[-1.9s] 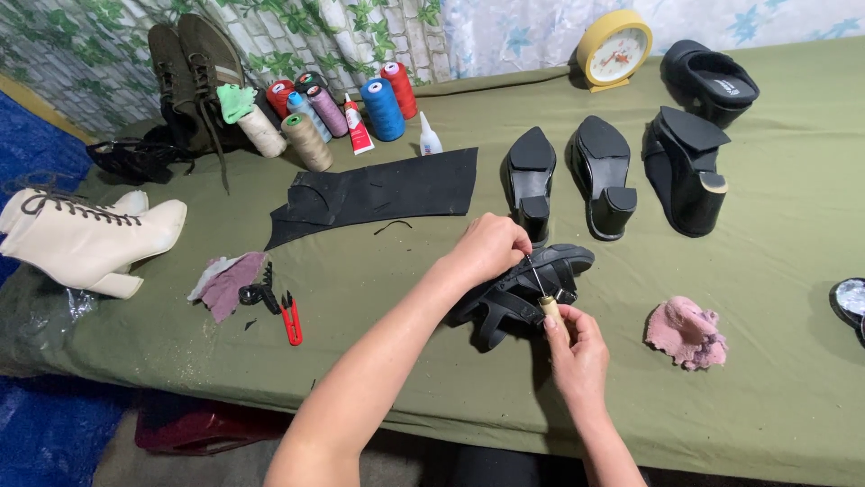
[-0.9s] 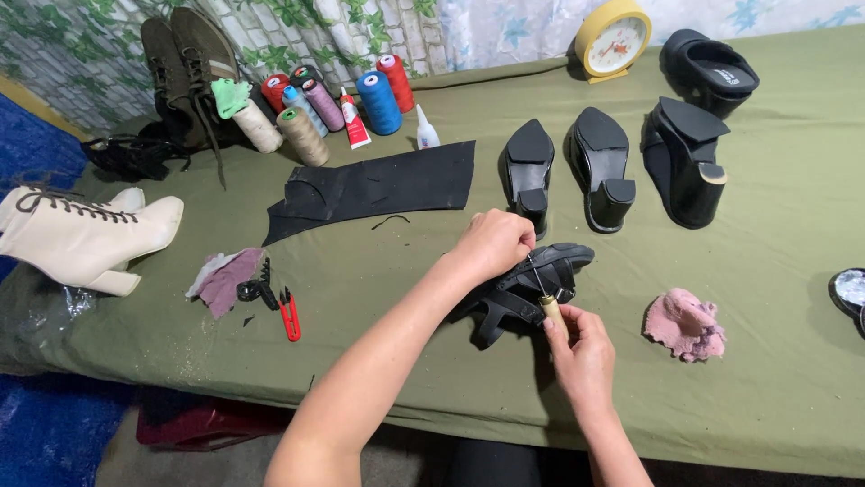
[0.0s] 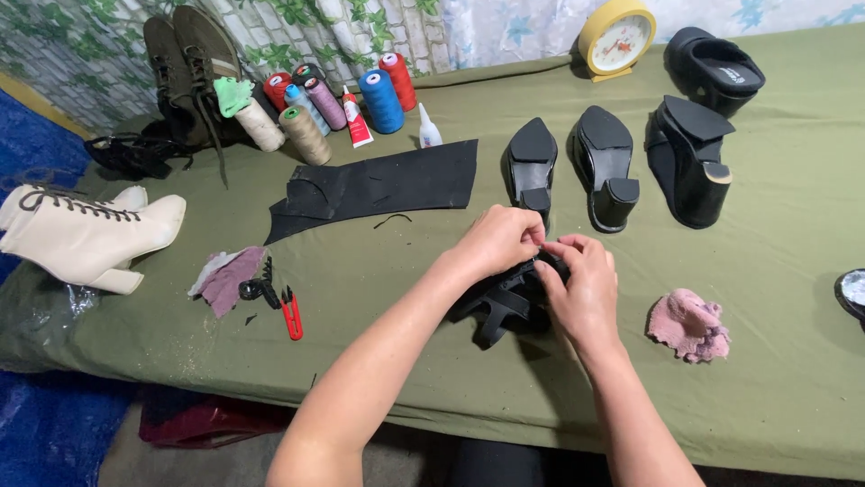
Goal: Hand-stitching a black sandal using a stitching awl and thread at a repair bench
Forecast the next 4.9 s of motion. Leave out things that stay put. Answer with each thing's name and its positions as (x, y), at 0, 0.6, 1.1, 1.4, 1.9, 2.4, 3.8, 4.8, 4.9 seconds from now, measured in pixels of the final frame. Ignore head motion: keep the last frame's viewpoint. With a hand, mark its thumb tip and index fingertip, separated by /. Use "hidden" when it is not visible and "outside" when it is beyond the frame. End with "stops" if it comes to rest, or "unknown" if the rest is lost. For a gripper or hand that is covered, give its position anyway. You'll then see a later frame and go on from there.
length of black thread: hidden (520, 247) (469, 250) (462, 251) (388, 235) (407, 246) stops
left hand: (531, 250)/(537, 247) (503, 236)/(512, 242) (449, 230)/(456, 233) (380, 212)/(386, 216) (473, 240)/(485, 215) (532, 250)/(537, 246) (520, 264)/(521, 278) stops
right hand: (539, 268)/(545, 250) (547, 262)/(551, 263) (553, 261)/(557, 263) (553, 263)/(559, 265) (550, 258)/(554, 258) (548, 256)/(551, 256) (552, 264)/(555, 264) (549, 286)/(549, 261) (536, 278)/(534, 255)

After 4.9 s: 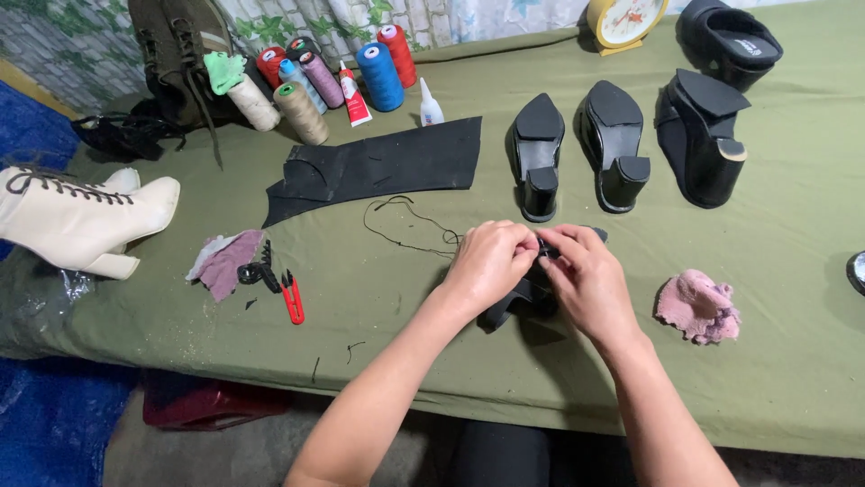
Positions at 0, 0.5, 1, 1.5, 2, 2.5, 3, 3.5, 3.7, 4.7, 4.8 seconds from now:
left hand: (527, 253)/(527, 257) (528, 234)/(532, 238) (528, 231)/(533, 234) (526, 241)/(529, 252) (524, 255)/(527, 265) (523, 263)/(523, 272) (524, 267)/(522, 273) (523, 270)/(525, 268) (525, 266)/(527, 261) (518, 248)/(518, 245) (518, 247)/(518, 244)
right hand: (542, 262)/(540, 238) (557, 250)/(562, 254) (556, 248)/(563, 254) (554, 250)/(561, 256) (552, 249)/(557, 253) (552, 247)/(556, 251) (575, 253)/(581, 247) (557, 305)/(570, 298) (558, 306)/(569, 300) stops

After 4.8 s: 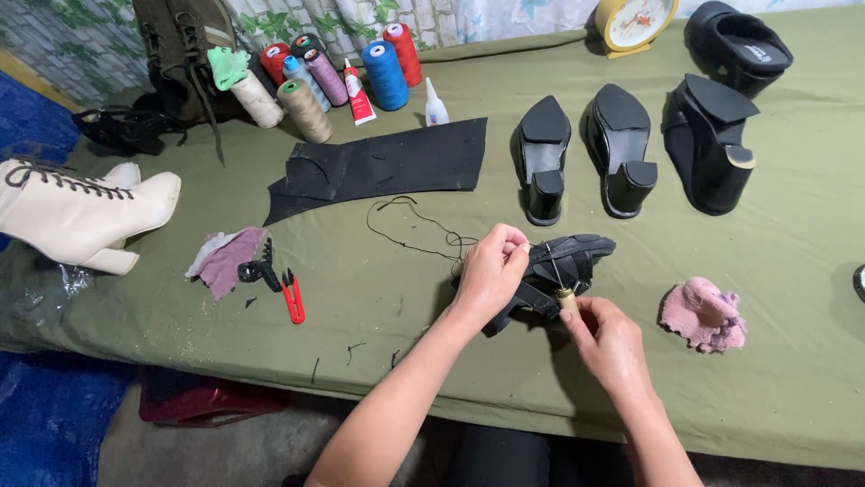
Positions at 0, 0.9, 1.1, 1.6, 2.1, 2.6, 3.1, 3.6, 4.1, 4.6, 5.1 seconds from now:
left hand: (523, 251)/(523, 248) (534, 252)/(533, 240) (543, 265)/(542, 247) (542, 267)/(538, 249) (544, 257)/(541, 247) (543, 261)/(540, 255) (542, 258)/(543, 251) (540, 256)/(542, 252) stops
right hand: (562, 314)/(572, 311) (577, 303)/(573, 300) (573, 304)/(570, 296) (571, 304)/(568, 297) (571, 303)/(568, 296) (569, 302)/(568, 297) (564, 305)/(566, 300) (564, 305)/(568, 300) (559, 298)/(566, 295) (557, 301)/(576, 298) (566, 297)/(559, 300)

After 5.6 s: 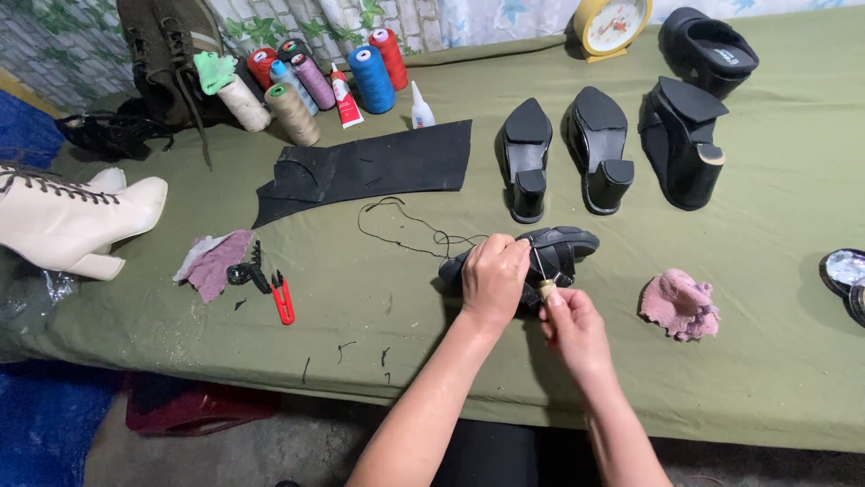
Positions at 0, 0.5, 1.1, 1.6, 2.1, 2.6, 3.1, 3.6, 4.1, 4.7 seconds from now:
right hand: (554, 293)/(547, 296) (545, 300)/(561, 295) (558, 296)/(539, 295) (551, 305)/(559, 292) (556, 296)/(554, 304) (553, 301)/(548, 298) (556, 305)/(565, 290) (562, 296)/(544, 298) (556, 299)/(556, 298) (561, 296)/(555, 297)

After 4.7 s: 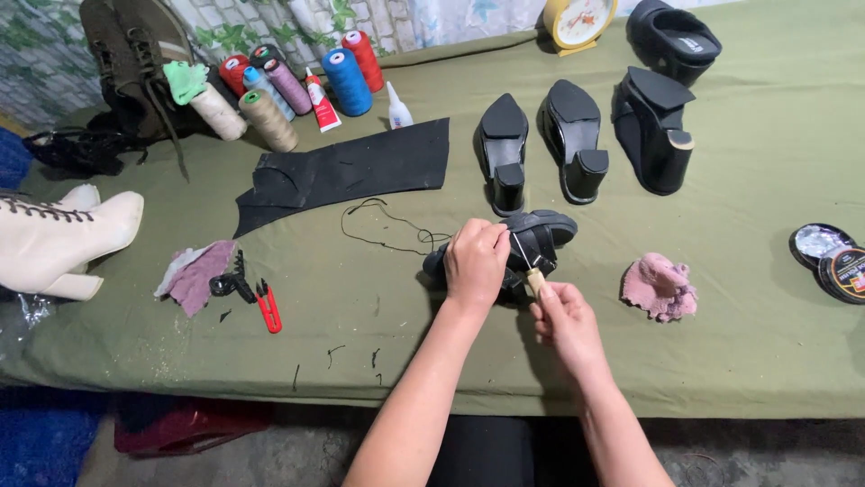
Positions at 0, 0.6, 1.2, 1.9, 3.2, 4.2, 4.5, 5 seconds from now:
wooden-handled stitching awl: (537, 280) (530, 285) (542, 279) (550, 283) (545, 301) (537, 304) stops
left hand: (504, 234)/(503, 229) (505, 235)/(503, 230) (502, 235)/(503, 228) (498, 228)/(500, 226) (484, 243)/(491, 229) (507, 245)/(513, 247) (499, 236)/(511, 250) (501, 230)/(507, 251)
right hand: (544, 286)/(538, 288) (542, 290)/(519, 300) (550, 292)/(551, 294) (551, 302)/(565, 296) (558, 316)/(545, 318) (541, 327)/(541, 313) (542, 321)/(544, 309) (537, 319)/(539, 308)

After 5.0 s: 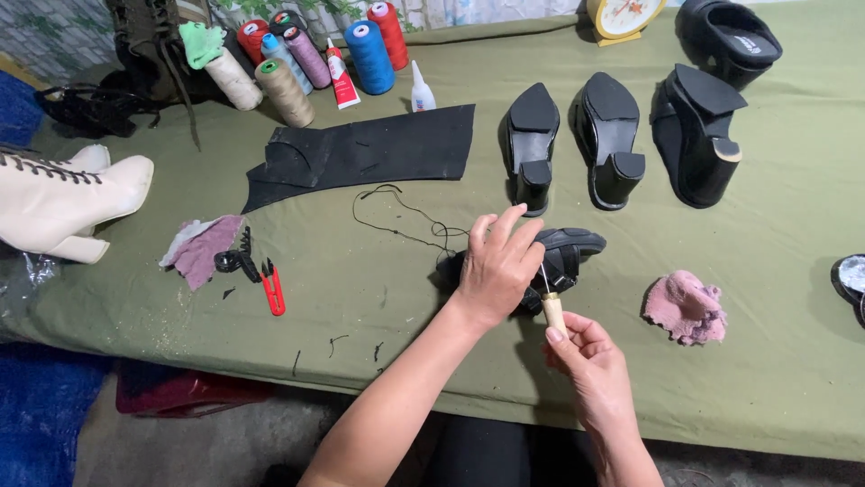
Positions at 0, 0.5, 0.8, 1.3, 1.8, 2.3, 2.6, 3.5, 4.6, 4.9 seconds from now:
black strappy sandal: (543, 268) (536, 267) (534, 267) (527, 270) (523, 270) (531, 268) (534, 269) (539, 272) (533, 278) (530, 278)
wooden-handled stitching awl: (553, 308) (555, 311) (561, 314) (603, 309) (602, 316) (595, 315) (593, 316) (588, 326) stops
left hand: (525, 235)/(529, 258) (522, 233)/(526, 251) (525, 244)/(530, 240) (516, 244)/(535, 231) (522, 243)/(528, 235) (527, 237)/(527, 239) (520, 234)/(524, 248) (519, 265)/(531, 245) (516, 284)/(522, 262) (512, 292)/(516, 267)
right hand: (552, 331)/(554, 318) (559, 332)/(559, 321) (567, 336)/(563, 326) (604, 329)/(619, 313) (599, 337)/(614, 318) (590, 334)/(603, 315) (589, 334)/(602, 316) (586, 343)/(595, 324) stops

